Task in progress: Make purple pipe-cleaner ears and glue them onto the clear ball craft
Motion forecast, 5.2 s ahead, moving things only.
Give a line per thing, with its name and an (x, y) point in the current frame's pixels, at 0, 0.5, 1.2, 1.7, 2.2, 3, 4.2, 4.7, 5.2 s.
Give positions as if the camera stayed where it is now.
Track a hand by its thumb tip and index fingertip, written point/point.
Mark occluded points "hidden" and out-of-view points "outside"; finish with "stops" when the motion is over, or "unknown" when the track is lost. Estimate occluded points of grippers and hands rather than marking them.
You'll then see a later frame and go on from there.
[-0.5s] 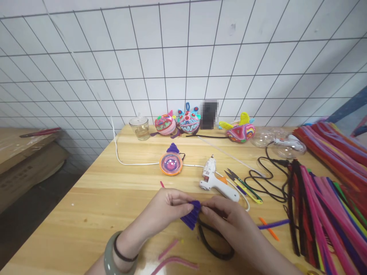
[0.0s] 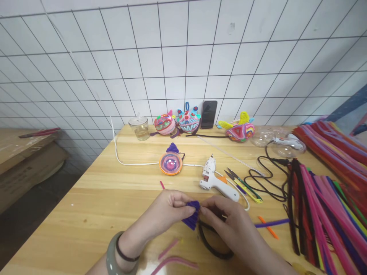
purple triangular pipe-cleaner ear: (192, 215) (191, 217) (190, 212) (198, 203) (198, 202) (201, 210) (174, 185) (169, 184) (182, 197)
long purple pipe cleaner: (265, 225) (265, 224) (264, 221) (269, 217) (269, 215) (264, 213) (216, 156) (208, 151) (240, 167)
large black scissors: (206, 237) (206, 237) (206, 237) (206, 237) (206, 237) (206, 237) (200, 218) (212, 210) (207, 218)
left hand: (201, 212)/(201, 211) (201, 205)/(202, 213) (199, 200)/(198, 206) (187, 217)/(203, 214) (185, 212)/(196, 212) (194, 210)/(205, 208) (173, 175)/(175, 176) (168, 172)/(170, 178) (182, 184)/(183, 189)
right hand: (201, 209)/(199, 218) (201, 208)/(200, 218) (203, 206)/(197, 208) (211, 211)/(204, 207) (219, 218)/(205, 216) (211, 207)/(203, 211) (219, 226)/(201, 214) (204, 217)/(195, 199) (199, 227)/(193, 211)

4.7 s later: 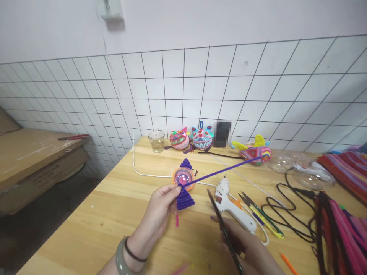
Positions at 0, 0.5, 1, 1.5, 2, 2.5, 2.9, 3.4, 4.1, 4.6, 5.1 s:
purple triangular pipe-cleaner ear: (184, 199) (196, 214) (204, 226) (203, 229) (202, 229) (201, 222) (199, 214) (208, 222) (211, 229) (199, 210) (196, 207)
long purple pipe cleaner: (224, 170) (257, 191) (265, 208) (276, 236) (245, 216) (250, 206) (250, 206) (250, 206) (250, 206) (249, 204) (264, 195)
large black scissors: (226, 234) (221, 242) (220, 244) (218, 241) (219, 245) (224, 240) (216, 251) stops
left hand: (183, 186)/(185, 193) (197, 200)/(196, 206) (207, 209)/(205, 218) (205, 212)/(205, 221) (204, 214)/(201, 223) (202, 209)/(201, 217) (200, 202)/(202, 206) (209, 214)/(208, 213) (217, 227)/(214, 222) (200, 204)/(198, 201) (196, 203)/(196, 199)
right hand: (218, 240)/(208, 219) (212, 250)/(206, 232) (212, 249)/(201, 220) (219, 242)/(209, 222) (223, 244)/(212, 242) (221, 236)/(216, 237) (230, 262)/(214, 249) (222, 233)/(215, 229) (220, 232)/(210, 226) (248, 208)/(241, 205) (269, 202)/(263, 199)

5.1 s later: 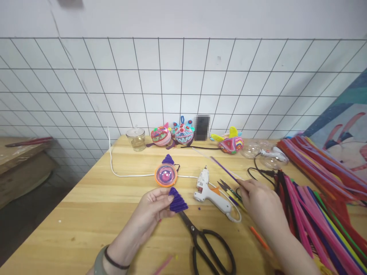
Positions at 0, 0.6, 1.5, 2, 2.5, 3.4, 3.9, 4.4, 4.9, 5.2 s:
purple triangular pipe-cleaner ear: (177, 202) (179, 204) (171, 194) (170, 195) (171, 195) stops
long purple pipe cleaner: (236, 180) (258, 200) stops
white hot glue gun: (209, 192) (207, 192) (210, 205) (206, 205) (206, 205) (206, 205) (207, 206) (206, 205) (212, 199) (215, 190)
left hand: (177, 198)/(177, 194) (179, 200)/(178, 196) (169, 190)/(169, 185) (170, 190)/(168, 186) (171, 190)/(170, 187) stops
right hand: (241, 186)/(236, 184) (223, 206)/(213, 190) (206, 219)/(201, 204) (201, 221)/(197, 208) (203, 221)/(200, 204) (203, 223)/(200, 206) (204, 220)/(201, 205) (205, 222)/(201, 208) (209, 215)/(200, 212) (214, 203)/(212, 197)

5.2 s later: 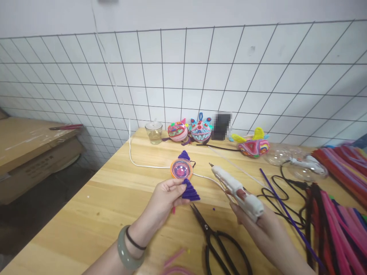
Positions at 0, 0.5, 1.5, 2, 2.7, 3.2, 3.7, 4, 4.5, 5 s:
purple triangular pipe-cleaner ear: (190, 192) (196, 199) (207, 211) (208, 211) (207, 212) (206, 212) (206, 211) (209, 212) (212, 215) (211, 214)
left hand: (190, 186)/(189, 183) (196, 193)/(196, 191) (209, 203)/(209, 205) (212, 204)/(211, 206) (212, 205)/(211, 208) (212, 204)/(211, 210) (210, 204)/(211, 209) (205, 206)/(213, 210) (202, 215)/(220, 216) (201, 213)/(217, 214)
right hand: (234, 206)/(231, 199) (237, 197)/(234, 189) (215, 211)/(211, 219) (215, 211)/(211, 219) (214, 213)/(210, 219) (214, 213)/(210, 220) (213, 215)/(210, 219) (216, 219)/(212, 220) (216, 217)/(218, 216) (217, 219)/(217, 218)

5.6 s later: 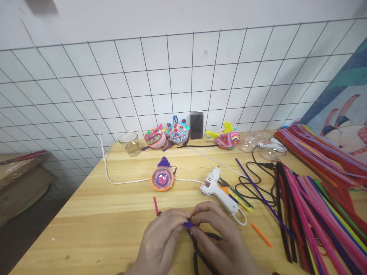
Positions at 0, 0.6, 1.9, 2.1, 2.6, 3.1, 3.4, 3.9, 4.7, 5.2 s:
purple triangular pipe-cleaner ear: (188, 225) (188, 225) (188, 224) (189, 224) (190, 223) (188, 226) (189, 237) (181, 210) (187, 220) (188, 220)
left hand: (179, 226)/(192, 223) (179, 225)/(192, 223) (180, 225)/(192, 223) (180, 226)/(193, 223) (184, 226)/(194, 221) (177, 212)/(183, 200) (189, 226)/(196, 216) (185, 215)/(180, 211) (194, 225)/(188, 221) (196, 228)/(190, 220)
right hand: (196, 226)/(191, 227) (196, 225)/(191, 228) (196, 224)/(192, 227) (195, 226)/(192, 229) (196, 222)/(192, 225) (200, 226)/(194, 229) (199, 231)/(190, 234) (191, 218)/(189, 215) (193, 212)/(192, 222) (195, 210)/(194, 222)

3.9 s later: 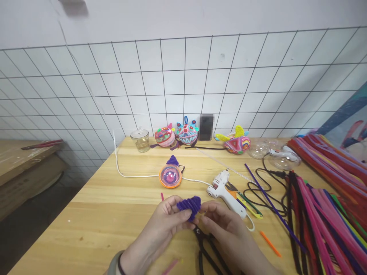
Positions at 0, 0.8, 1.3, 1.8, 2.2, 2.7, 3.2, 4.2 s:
purple triangular pipe-cleaner ear: (190, 207) (196, 217) (197, 217) (198, 221) (198, 222) (196, 230) (195, 229) (191, 214)
left hand: (195, 212)/(189, 208) (204, 223)/(196, 219) (205, 226)/(198, 218) (190, 202)/(195, 217) (193, 207)/(198, 218) (201, 220)/(197, 220) (200, 219)/(196, 220) (191, 206)/(191, 213)
right hand: (200, 216)/(197, 214) (203, 210)/(201, 220) (204, 208)/(202, 220) (205, 210)/(204, 222) (203, 211)/(203, 224) (199, 216)/(199, 229) (199, 215)/(199, 230) (203, 208)/(201, 224)

